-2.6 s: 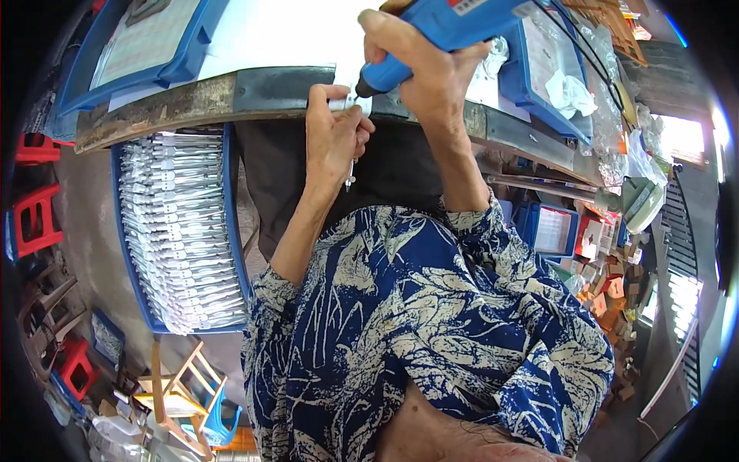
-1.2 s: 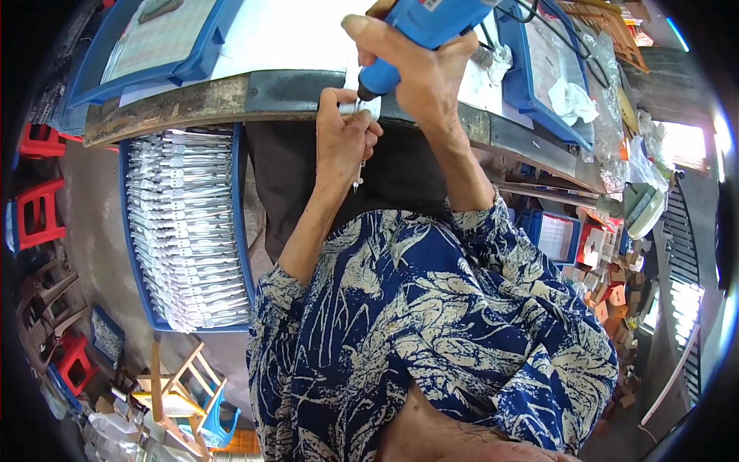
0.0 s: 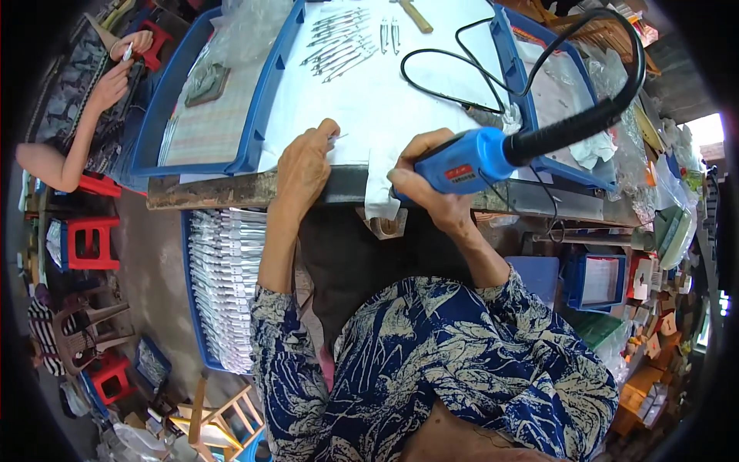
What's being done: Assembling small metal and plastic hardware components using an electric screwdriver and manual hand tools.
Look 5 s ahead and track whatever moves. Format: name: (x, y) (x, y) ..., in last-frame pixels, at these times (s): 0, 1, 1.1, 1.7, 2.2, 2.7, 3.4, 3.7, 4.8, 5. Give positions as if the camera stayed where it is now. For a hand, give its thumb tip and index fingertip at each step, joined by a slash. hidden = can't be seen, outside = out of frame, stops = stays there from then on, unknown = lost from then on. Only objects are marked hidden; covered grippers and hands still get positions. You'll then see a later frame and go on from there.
blue electric screwdriver: (454, 164) (460, 203) (458, 202) (453, 216) (460, 181) (458, 146) (456, 142) (446, 143) (427, 135) (431, 140)
silver drawing compass: (314, 148) (288, 149) stops
silver drawing compass: (350, 66) (350, 66) (350, 66) (354, 63) (336, 55) (375, 209) (381, 218) stops
left hand: (326, 145)/(333, 135) (349, 77)/(349, 66) (349, 77)/(350, 66) (359, 69)/(356, 60) (346, 64)/(342, 49) (374, 200)/(373, 184) (389, 199)/(382, 186) stops
right hand: (390, 175)/(407, 152) (379, 207)/(403, 185) (378, 206)/(402, 184) (382, 208)/(398, 188) (384, 190)/(406, 165) (403, 152)/(410, 138) (397, 140)/(409, 136) (397, 135)/(411, 126) (364, 160)/(380, 151) (363, 164)/(379, 147)

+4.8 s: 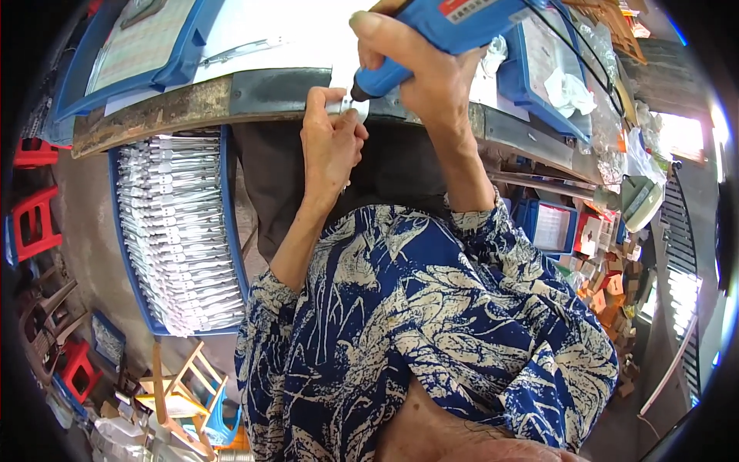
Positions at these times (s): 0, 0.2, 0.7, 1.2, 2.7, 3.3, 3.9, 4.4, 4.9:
blue electric screwdriver: (436, 25) (453, 25) (446, 25) (441, 26) (474, 63) (472, 94) (485, 128) (480, 105) (465, 65)
silver drawing compass: (348, 136) (348, 137) (348, 136) (347, 137) (306, 66) hidden hidden hidden (247, 43)
silver drawing compass: hidden hidden hidden hidden hidden outside outside outside (336, 136)
left hand: (356, 112)/(348, 100) (356, 111)/(347, 99) (357, 111)/(348, 98) (357, 111)/(349, 99) (314, 74)/(314, 62) (310, 3)/outside outside outside (344, 114)/(342, 99)
right hand: (345, 45)/(369, 36) (352, 40)/(376, 24) (381, 2)/(390, 5) outside/(396, 2) (390, 60)/(409, 43) (399, 88)/(423, 70) (383, 109)/(417, 85) (397, 94)/(424, 71) (390, 56)/(406, 46)

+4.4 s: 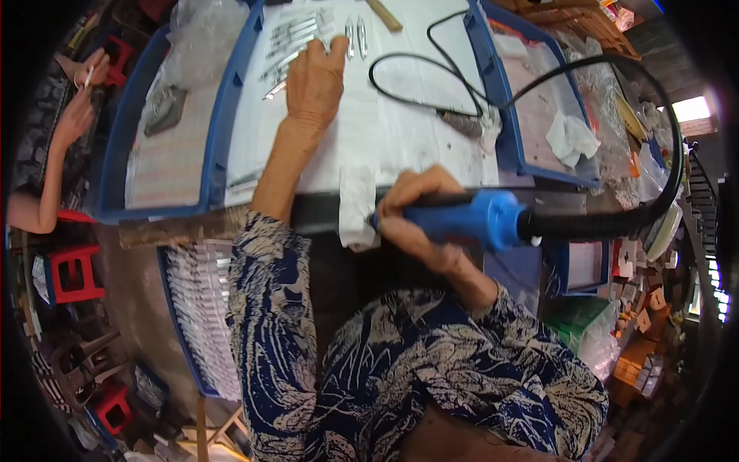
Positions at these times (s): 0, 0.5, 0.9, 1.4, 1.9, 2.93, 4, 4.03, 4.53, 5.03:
blue electric screwdriver: (450, 219) (434, 186) (431, 181) (429, 193) (418, 182) (408, 176) (374, 177) (374, 181) (427, 183) (433, 183)
silver drawing compass: (303, 76) (347, 248) (355, 245) (356, 244) (354, 245) (355, 247) (354, 245) (354, 247) (356, 248) (287, 171)
left hand: (327, 65)/(334, 52) (353, 223)/(350, 208) (361, 217)/(354, 202) (365, 215)/(355, 203) (367, 215)/(356, 203) (365, 214)/(356, 203) (365, 214)/(356, 204) (368, 212)/(358, 203) (366, 214)/(357, 204) (299, 163)/(303, 149)
right hand: (381, 224)/(399, 202) (370, 192)/(382, 177) (376, 187)/(382, 169) (389, 223)/(400, 192) (374, 188)/(371, 173) (345, 177)/(360, 165) (310, 184)/(324, 174) (303, 191)/(318, 181) (363, 188)/(374, 172) (370, 188)/(384, 175)

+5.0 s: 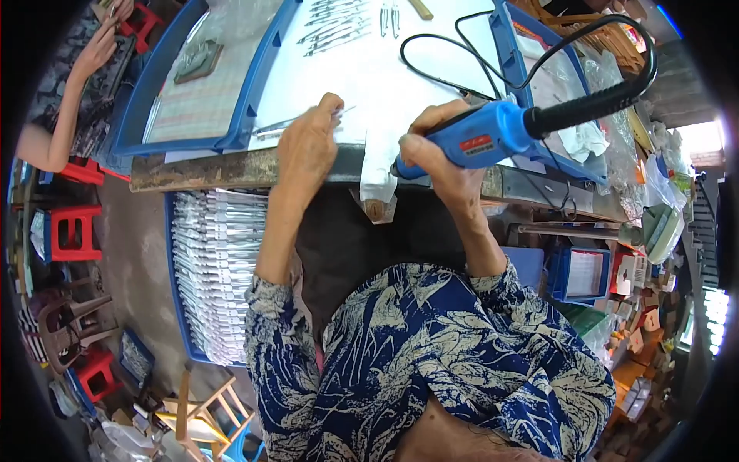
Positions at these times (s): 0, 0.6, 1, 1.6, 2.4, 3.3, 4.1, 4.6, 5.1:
blue electric screwdriver: (464, 139) (463, 181) (470, 200) (468, 184) (465, 130) (453, 128) (438, 114) (454, 111) (445, 118)
silver drawing compass: (323, 119) (285, 114) stops
silver drawing compass: (337, 42) (337, 42) (324, 53) (340, 52) (375, 207) stops
left hand: (331, 120)/(337, 108) (321, 94)/(333, 88) (355, 47)/(358, 39) (361, 45)/(370, 36) (383, 181)/(377, 167) (390, 180)/(379, 169) stops
right hand: (406, 138)/(420, 127) (397, 179)/(417, 161) (391, 195)/(416, 176) (402, 178)/(423, 160) (403, 133)/(412, 121) (415, 152)/(433, 124) (370, 121)/(381, 112) (384, 117)/(399, 113) (393, 109)/(407, 104)

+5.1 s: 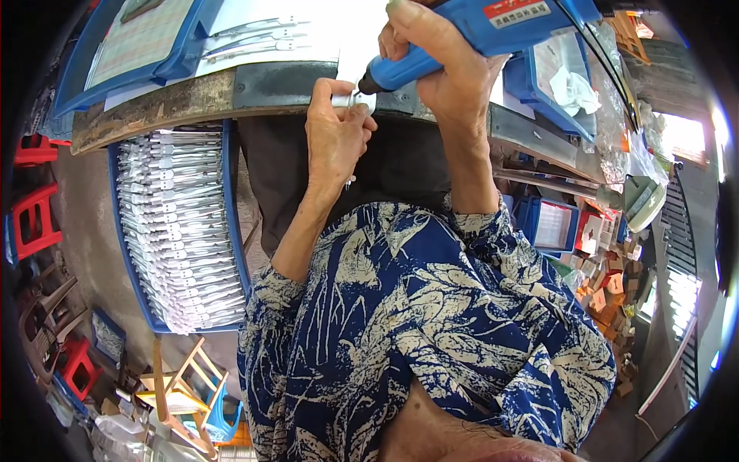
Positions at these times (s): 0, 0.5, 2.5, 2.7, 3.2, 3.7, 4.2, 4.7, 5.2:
blue electric screwdriver: (468, 25) (425, 21) (490, 124) (505, 125) (518, 102) (503, 95) (491, 68) (499, 59) (493, 51)
silver drawing compass: (351, 134) (344, 135) hidden hidden (241, 28) stops
silver drawing compass: outside outside outside outside outside outside (313, 67) (350, 139) (349, 140)
left hand: (364, 108)/(355, 94) (358, 107)/(348, 94) outside outside outside outside (308, 37)/(313, 28) (354, 118)/(348, 99) (358, 115)/(349, 96)
right hand: (401, 3)/(416, 3) outside (421, 95)/(436, 66) (421, 102)/(447, 71) (444, 94)/(460, 66) (431, 88)/(462, 63) (416, 53)/(436, 41) (433, 41)/(438, 25) (423, 24)/(441, 14)

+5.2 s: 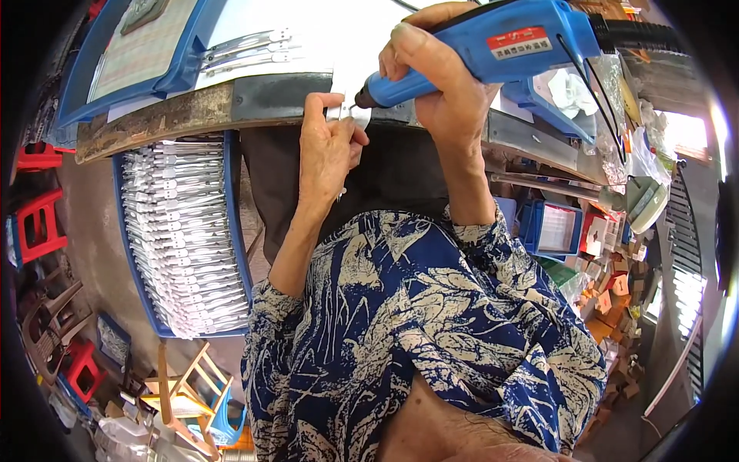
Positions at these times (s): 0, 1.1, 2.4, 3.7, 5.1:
blue electric screwdriver: (473, 51) (456, 41) (403, 25) (461, 134) (488, 106)
silver drawing compass: (344, 144) (342, 148) (346, 143) outside hidden
left hand: (353, 120)/(345, 102) (352, 119)/(344, 106) (351, 118)/(345, 107) (276, 39)/(293, 27) outside
right hand: (403, 30)/(422, 18) (363, 39)/(390, 27) (334, 40)/(356, 33) (377, 123)/(403, 99) (411, 97)/(438, 75)

